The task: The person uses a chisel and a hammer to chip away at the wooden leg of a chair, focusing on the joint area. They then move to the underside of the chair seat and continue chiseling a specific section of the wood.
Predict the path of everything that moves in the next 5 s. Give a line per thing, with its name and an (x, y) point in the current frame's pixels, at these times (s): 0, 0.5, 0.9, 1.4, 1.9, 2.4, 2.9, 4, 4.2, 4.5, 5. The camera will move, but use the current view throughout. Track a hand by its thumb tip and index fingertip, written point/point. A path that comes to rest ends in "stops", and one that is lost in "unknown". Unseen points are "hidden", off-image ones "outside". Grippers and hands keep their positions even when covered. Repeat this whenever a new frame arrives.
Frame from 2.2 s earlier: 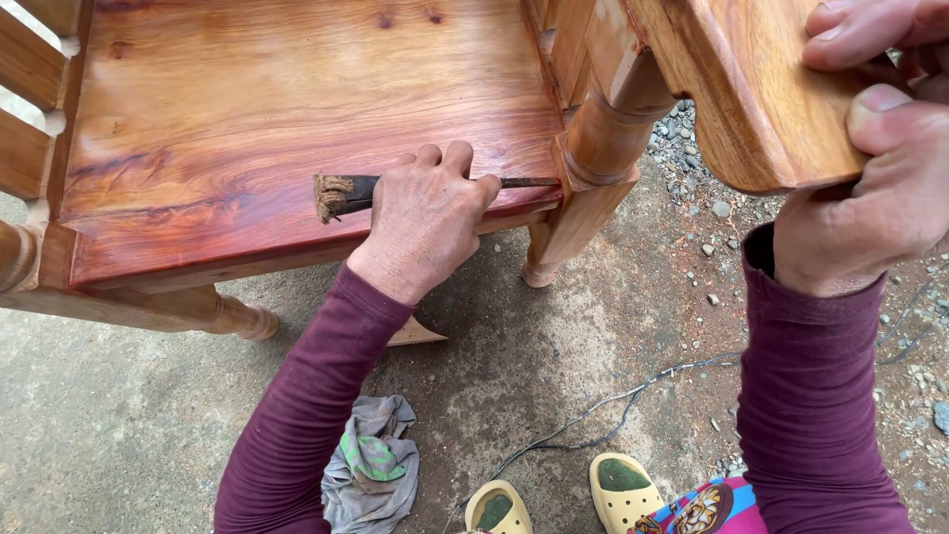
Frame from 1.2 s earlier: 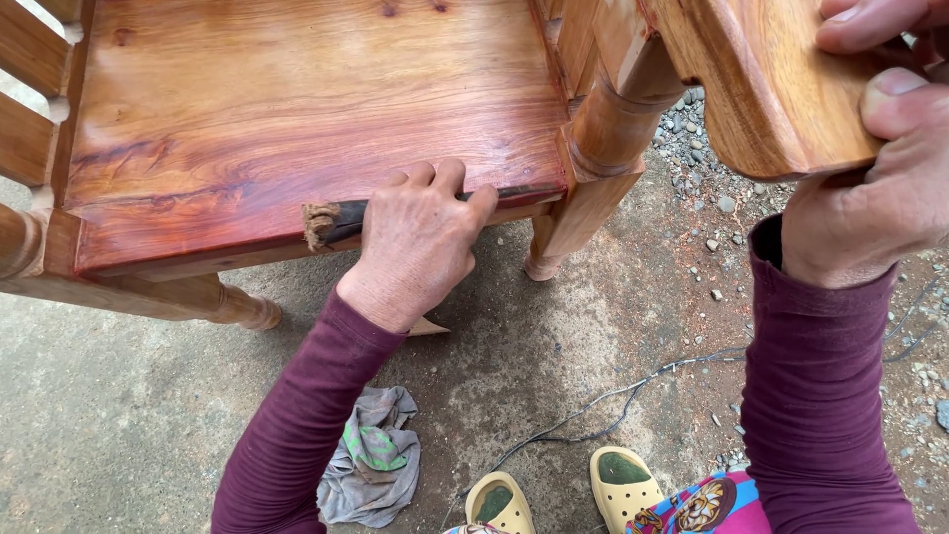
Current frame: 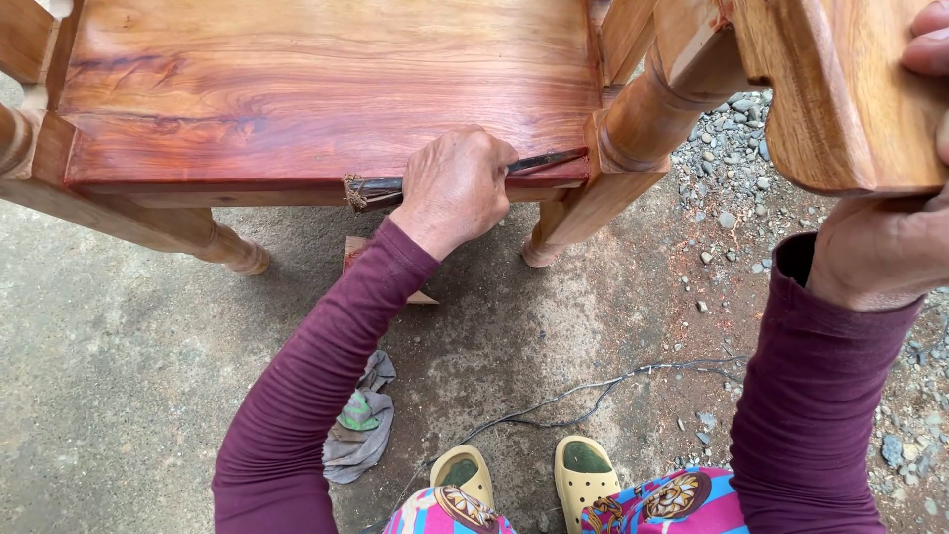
chisel with dark, frayed handle: (466, 174) (465, 189) (468, 166) (465, 174) (477, 222) (494, 249) (498, 248) (473, 207) (465, 206) (463, 222) (491, 268)
left hand: (489, 175)/(507, 165) (490, 199)/(505, 187) (491, 182)/(503, 168) (490, 192)/(504, 170) (498, 230)/(512, 194) (507, 256)/(515, 223) (500, 266)/(525, 225) (502, 215)/(515, 193) (497, 212)/(511, 192) (499, 234)/(511, 219) (503, 274)/(522, 235)
right hand: outside/(902, 91) outside/(889, 92) outside/(905, 80) outside/(899, 82) outside/(892, 92) outside outside outside outside outside outside

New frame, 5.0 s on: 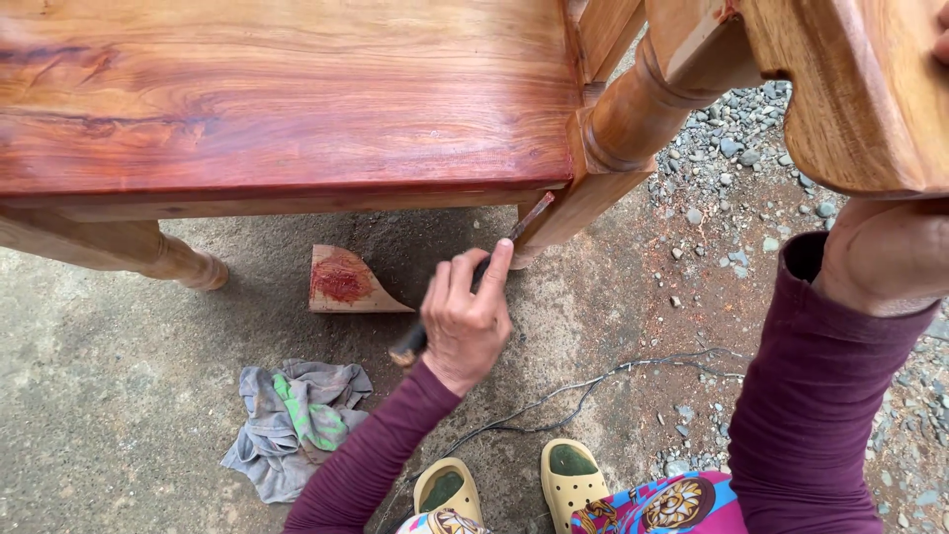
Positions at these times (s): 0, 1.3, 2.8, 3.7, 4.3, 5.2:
chisel with dark, frayed handle: (474, 276) (555, 301) (526, 317) (486, 104) (533, 110) (549, 121)
left hand: (487, 281)/(507, 241) (564, 270)/(563, 232) (538, 285)/(532, 253) (527, 142)/(517, 132) (554, 154)/(528, 153) (560, 171)/(544, 178)
right hand: outside outside outside outside (766, 289)/(792, 256) (761, 303)/(781, 270)

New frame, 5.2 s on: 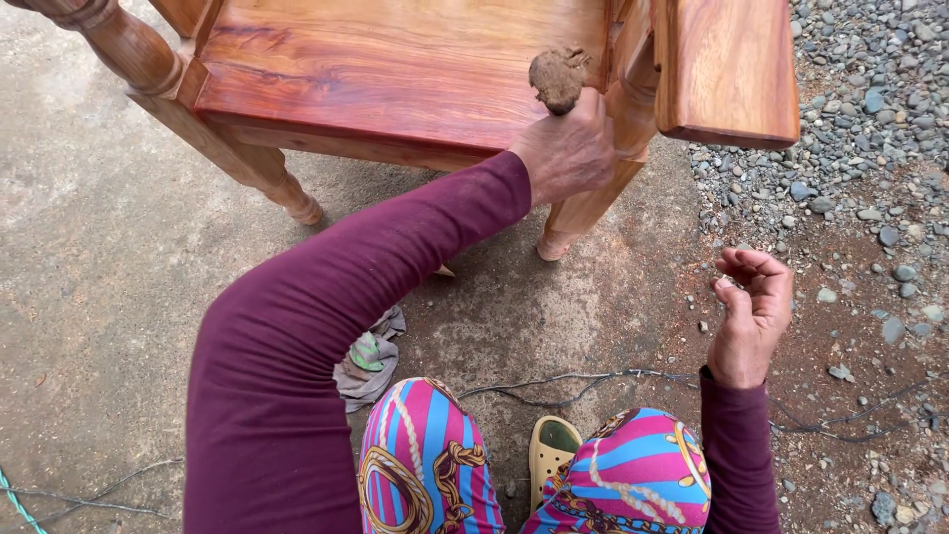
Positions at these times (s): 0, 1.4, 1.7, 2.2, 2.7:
chisel with dark, frayed handle: (568, 107) (572, 161) (462, 279) (374, 335) (355, 359)
left hand: (573, 149)/(557, 150) (572, 202)/(560, 190) (477, 290)/(466, 291) (376, 337)/(375, 334) (362, 353)/(356, 350)
right hand: (727, 284)/(746, 256) (715, 291)/(735, 261) (708, 290)/(723, 266) (623, 305)/(619, 281) (538, 301)/(537, 281)

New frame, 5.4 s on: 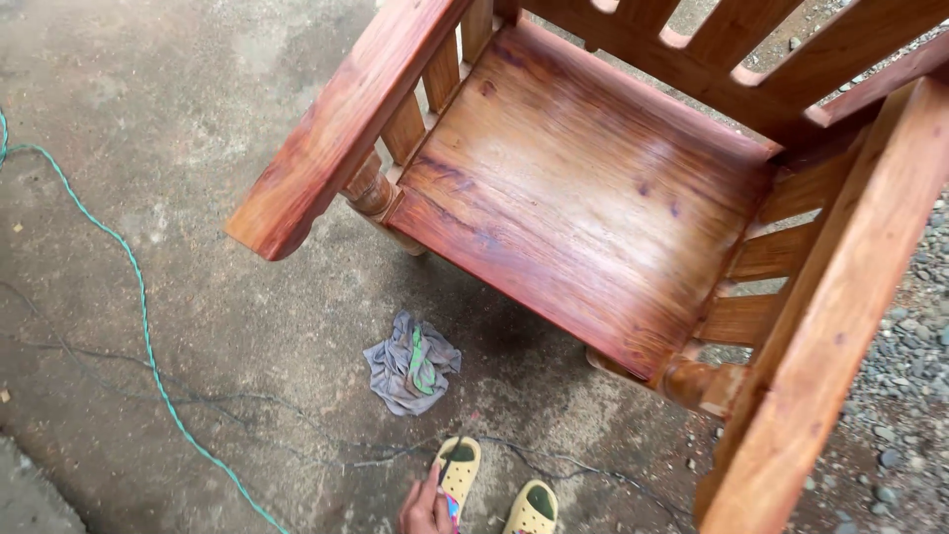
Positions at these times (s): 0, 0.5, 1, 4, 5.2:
chisel with dark, frayed handle: (436, 487) (507, 520) (605, 480) hidden (682, 376)
wood scrap with red putty: hidden outside (648, 304) hidden (724, 326)
left hand: (434, 494)/(435, 466) (546, 530)/(543, 514) (659, 475)/(647, 451) unknown

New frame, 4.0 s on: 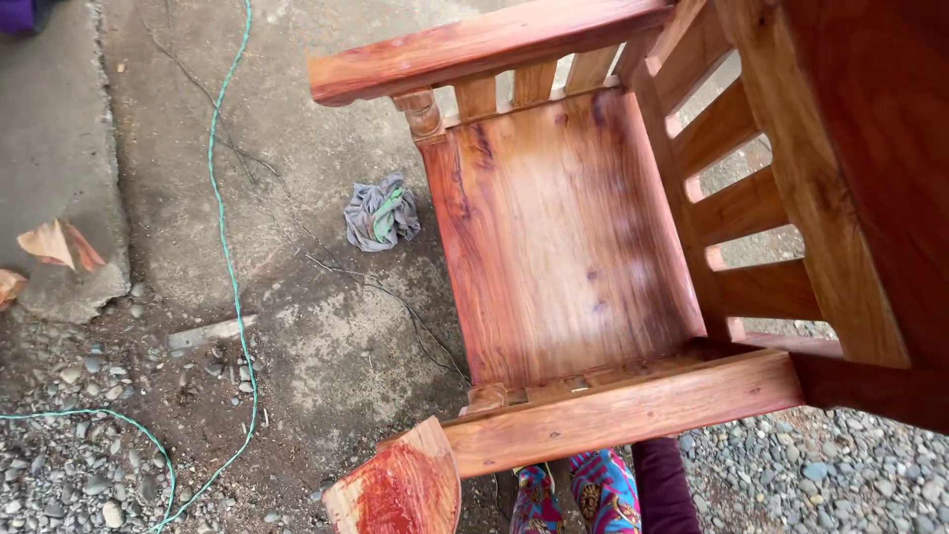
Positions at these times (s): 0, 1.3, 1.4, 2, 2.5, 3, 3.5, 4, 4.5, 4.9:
chisel with dark, frayed handle: hidden (520, 272) (533, 259) (493, 212) (527, 231) (528, 224) (501, 231) (559, 154) (577, 100) (571, 52)
wood scrap with red putty: hidden (562, 245) (579, 227) (574, 191) stops

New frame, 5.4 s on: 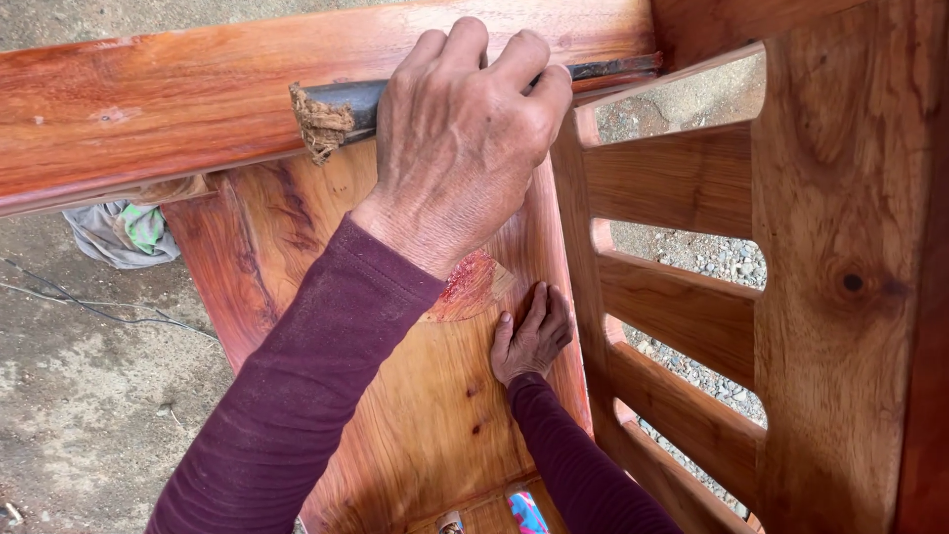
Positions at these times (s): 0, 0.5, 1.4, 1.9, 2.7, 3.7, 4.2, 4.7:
chisel with dark, frayed handle: (477, 92) (480, 95) (477, 65) (488, 85) (508, 121) hidden hidden hidden
left hand: (522, 100)/(536, 84) (533, 102)/(534, 101) (568, 87)/(554, 78) unknown

